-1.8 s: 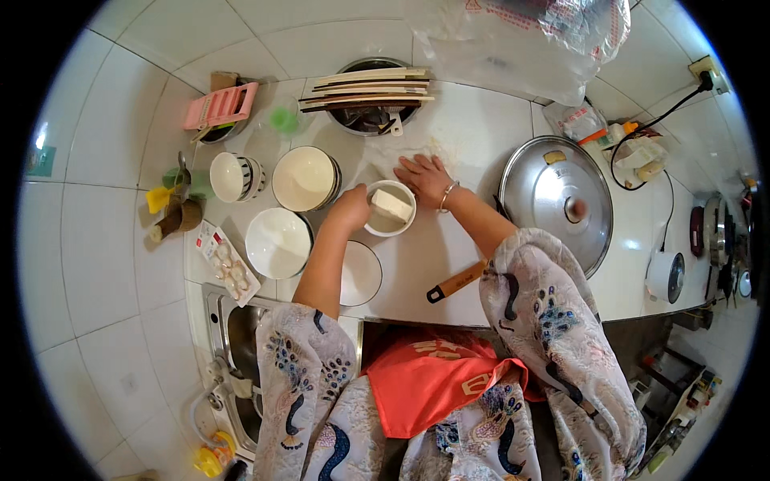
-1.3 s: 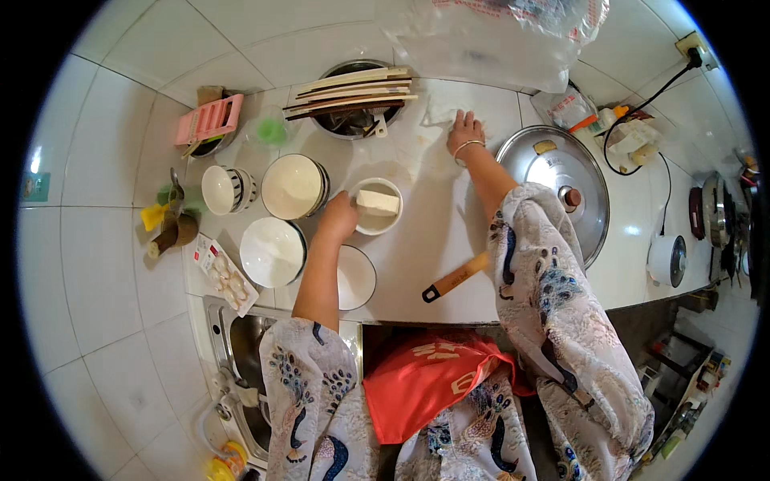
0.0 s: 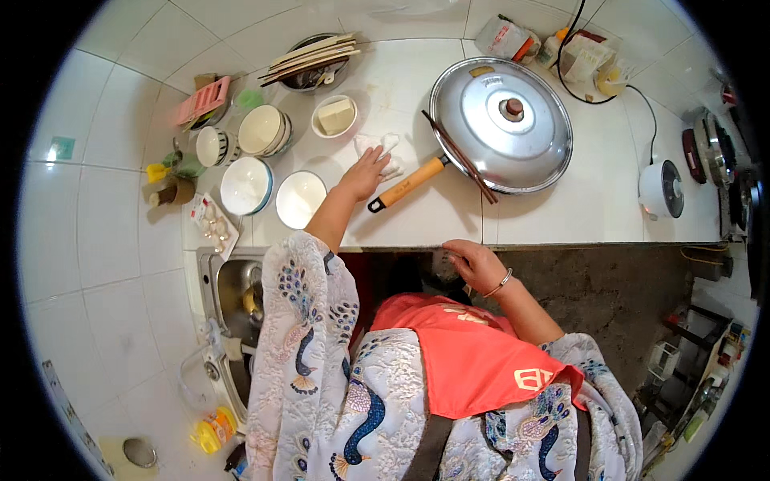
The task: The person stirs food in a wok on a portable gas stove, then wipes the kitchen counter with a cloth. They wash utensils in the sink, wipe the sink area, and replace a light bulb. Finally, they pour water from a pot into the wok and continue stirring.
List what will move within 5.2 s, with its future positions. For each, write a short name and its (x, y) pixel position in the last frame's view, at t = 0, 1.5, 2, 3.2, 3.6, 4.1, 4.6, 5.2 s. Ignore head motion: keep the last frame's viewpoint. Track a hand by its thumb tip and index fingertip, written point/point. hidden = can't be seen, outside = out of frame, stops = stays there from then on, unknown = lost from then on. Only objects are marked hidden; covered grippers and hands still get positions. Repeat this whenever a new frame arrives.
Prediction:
white wiping cloth: (378, 153) (358, 266) (339, 230) (333, 354) (312, 354) (318, 345) (320, 346) (273, 334)
bunch of utensils (gold ladle and wooden-handled skimmers): (253, 303) (253, 303) (253, 303) (253, 303) (253, 303) (262, 310) (260, 317) (239, 327)
left hand: (381, 179)/(389, 155) (339, 280)/(338, 272) (341, 244)/(321, 229) (336, 370)/(332, 371) (299, 366)/(297, 365) (305, 355)/(303, 353) (305, 350)/(302, 348) (256, 346)/(256, 338)
right hand: (454, 260)/(449, 248) (385, 252)/(386, 249) (357, 242)/(348, 220) (335, 337)/(330, 336) (292, 236)/(295, 223) (291, 275)/(297, 266) (295, 310)/(283, 297) (277, 326)/(275, 324)

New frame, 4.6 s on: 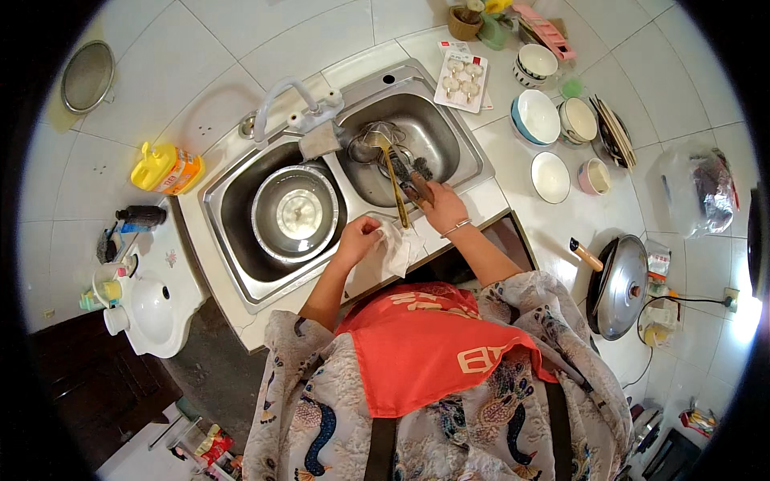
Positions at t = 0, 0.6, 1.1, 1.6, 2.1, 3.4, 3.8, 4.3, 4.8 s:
white wiping cloth: (398, 247) (402, 195) (470, 181) (480, 165) (472, 151) (457, 126) (424, 96) (409, 88) (345, 117)
bunch of utensils (gold ladle and wooden-handled skimmers): (395, 166) (388, 150) (390, 172) (382, 159) (379, 182) (355, 206) (362, 200) (349, 214) (324, 229)
left hand: (380, 233)/(379, 228) (378, 182)/(383, 176) (408, 182)/(397, 183) (382, 172)/(399, 160) (390, 215)/(386, 205) (364, 257)/(361, 242) (372, 255)/(367, 239) (365, 266)/(359, 245) (351, 272)/(342, 259)
right hand: (428, 203)/(431, 183) (414, 195)/(408, 190) (486, 179)/(479, 175) (492, 160)/(486, 160) (475, 168)/(474, 171) (445, 147)/(444, 142) (413, 111)/(415, 107) (398, 108)/(398, 105) (349, 132)/(346, 130)

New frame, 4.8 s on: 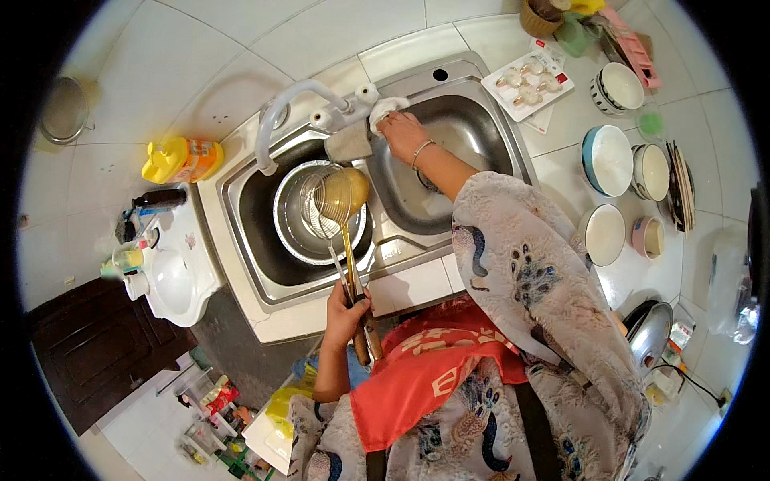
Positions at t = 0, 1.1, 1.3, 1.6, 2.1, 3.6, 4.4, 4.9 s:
white wiping cloth: (385, 112) (439, 227) (417, 209) (434, 219) (533, 204) (472, 271) (366, 277) (326, 297)
bunch of utensils (gold ladle and wooden-handled skimmers): (345, 250) (335, 274) (341, 275) (358, 264) (440, 184) (448, 181) stops
left hand: (368, 299)/(361, 283) (359, 309)/(353, 299) (361, 311)/(356, 300) (371, 303)/(368, 289) (452, 204)/(448, 199) (446, 268)/(451, 258) (374, 306)/(357, 283) (323, 312)/(306, 297)
right hand: (388, 130)/(385, 126) (437, 223)/(438, 218) (415, 225)/(416, 219) (451, 233)/(453, 229) (540, 220)/(541, 214) (491, 278)/(489, 269) (386, 299)/(379, 275) (350, 315)/(345, 290)

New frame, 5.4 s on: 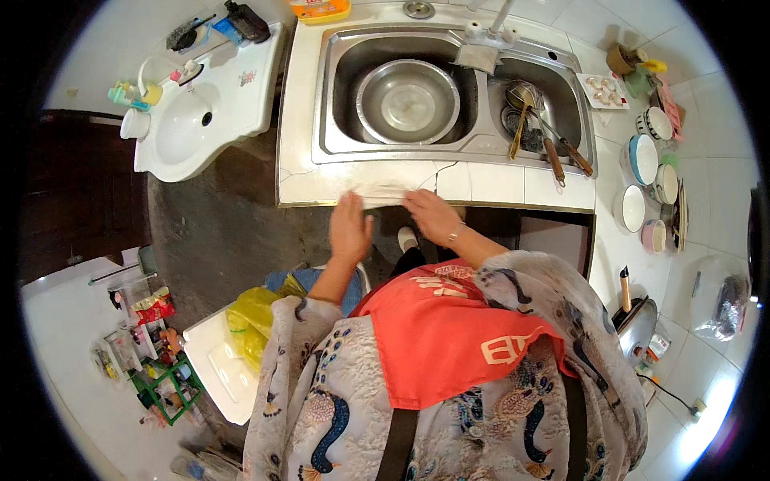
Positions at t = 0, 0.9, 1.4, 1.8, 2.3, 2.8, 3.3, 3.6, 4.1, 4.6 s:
white wiping cloth: (380, 195) (323, 156) (323, 109) (330, 46) (309, 76) (296, 192) (330, 161) (341, 111) (389, 28) (417, 17)
left hand: (369, 218)/(359, 196) (333, 171)/(318, 154) (324, 122)/(313, 104) (320, 58)/(315, 44) (301, 86)/(302, 68) (307, 216)/(295, 194) (310, 155)/(310, 156) (321, 90)/(331, 94) (362, 26)/(365, 19) (403, 17)/(394, 8)
right hand: (417, 216)/(407, 201) (344, 171)/(337, 160) (342, 122)/(338, 110) (345, 52)/(343, 48) (311, 92)/(316, 67) (318, 211)/(303, 183) (353, 157)/(347, 155) (353, 111)/(347, 101) (409, 30)/(412, 29) (429, 24)/(438, 11)

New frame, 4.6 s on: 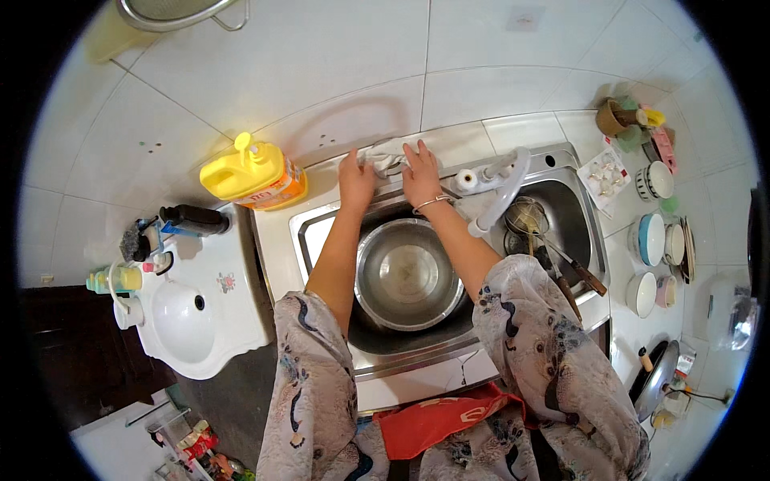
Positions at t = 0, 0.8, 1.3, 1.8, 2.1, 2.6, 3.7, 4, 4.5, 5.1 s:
white wiping cloth: (386, 160) (419, 157) (368, 184) (356, 173) (416, 166) (413, 189) (385, 275) (387, 265) (388, 301) (390, 297)
round metal sink strainer plug: (378, 156) (367, 153) (334, 198) (320, 219) (338, 189) (395, 162) (372, 246) (359, 258) (365, 275) (369, 266)
left hand: (370, 165)/(355, 150) (358, 160)/(355, 155) (327, 211)/(322, 202) (314, 232)/(309, 225) (331, 199)/(329, 195) (381, 164)/(376, 161) (352, 279)/(334, 255) (368, 279)/(365, 291) (336, 291)/(354, 306) (331, 297)/(329, 299)
right hand: (403, 168)/(408, 145) (426, 157)/(430, 137) (366, 187)/(376, 159) (349, 197)/(344, 185) (408, 185)/(404, 170) (431, 190)/(425, 185) (385, 237)/(377, 239) (376, 255)/(371, 251) (389, 263)/(372, 266) (396, 252)/(377, 254)

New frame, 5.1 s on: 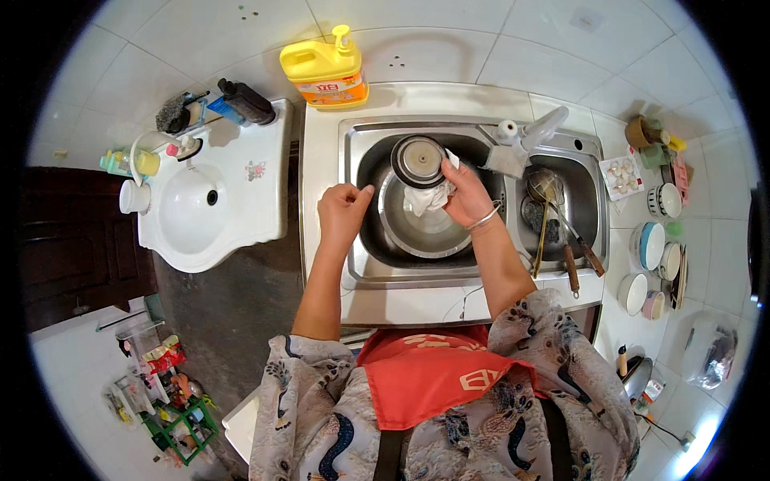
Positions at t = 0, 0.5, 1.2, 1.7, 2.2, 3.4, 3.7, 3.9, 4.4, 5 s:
white wiping cloth: (428, 197) (436, 195) (424, 115) (450, 170) (444, 128) (348, 243) (424, 296) (488, 290) (594, 301) (567, 402)
round metal sink strainer plug: (420, 161) (409, 174) (362, 138) (443, 93) (461, 106) (461, 106) (461, 106) (461, 106) (461, 106) hidden
left hand: (370, 188)/(366, 192) (394, 170)/(393, 176) (359, 153)/(356, 150) (435, 104)/(434, 100) (418, 118)/(422, 113) (336, 242)/(334, 238) (412, 299)/(412, 293) (468, 296)/(481, 286) (582, 298)/(585, 295) (565, 399)/(569, 399)
right hand: (446, 157)/(428, 156) (424, 179)/(422, 175) (414, 120)/(420, 112) (455, 178)/(453, 176) (438, 149)/(441, 138) (369, 255)/(364, 253) (430, 310)/(426, 302) (493, 310)/(496, 295) (592, 317)/(597, 310) (557, 413)/(566, 412)

